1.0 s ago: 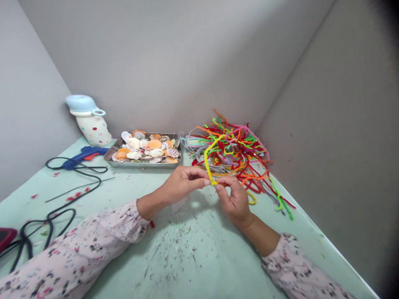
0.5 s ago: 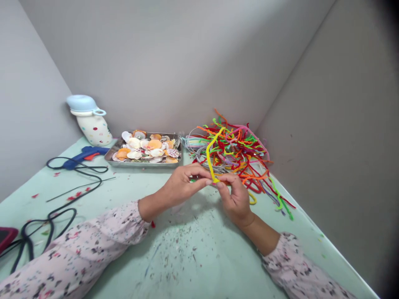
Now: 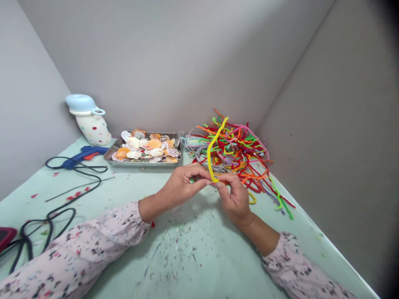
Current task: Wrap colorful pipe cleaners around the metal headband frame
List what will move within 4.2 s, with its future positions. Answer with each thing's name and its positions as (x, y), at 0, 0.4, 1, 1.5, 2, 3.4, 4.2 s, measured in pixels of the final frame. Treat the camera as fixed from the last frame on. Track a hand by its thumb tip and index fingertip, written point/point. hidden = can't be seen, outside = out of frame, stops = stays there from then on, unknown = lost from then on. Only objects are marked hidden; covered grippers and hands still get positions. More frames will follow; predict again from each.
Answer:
yellow pipe cleaner: (209, 149) (220, 139) (220, 137) (231, 133) (233, 121) (199, 160) (201, 159)
metal headband wrapped in red, green and pink pipe cleaners: hidden hidden (211, 185) (209, 187) (208, 190) (199, 235) (201, 238)
left hand: (212, 182)/(213, 182) (210, 182)/(213, 183) (208, 181)/(215, 181) (206, 179)/(213, 181) (209, 179)/(215, 174) (198, 182)/(202, 185) (198, 183)/(201, 186)
right hand: (218, 184)/(218, 180) (218, 184)/(216, 180) (219, 182)/(217, 178) (218, 181)/(215, 178) (220, 178)/(218, 174) (209, 180)/(209, 186) (208, 182)/(208, 188)

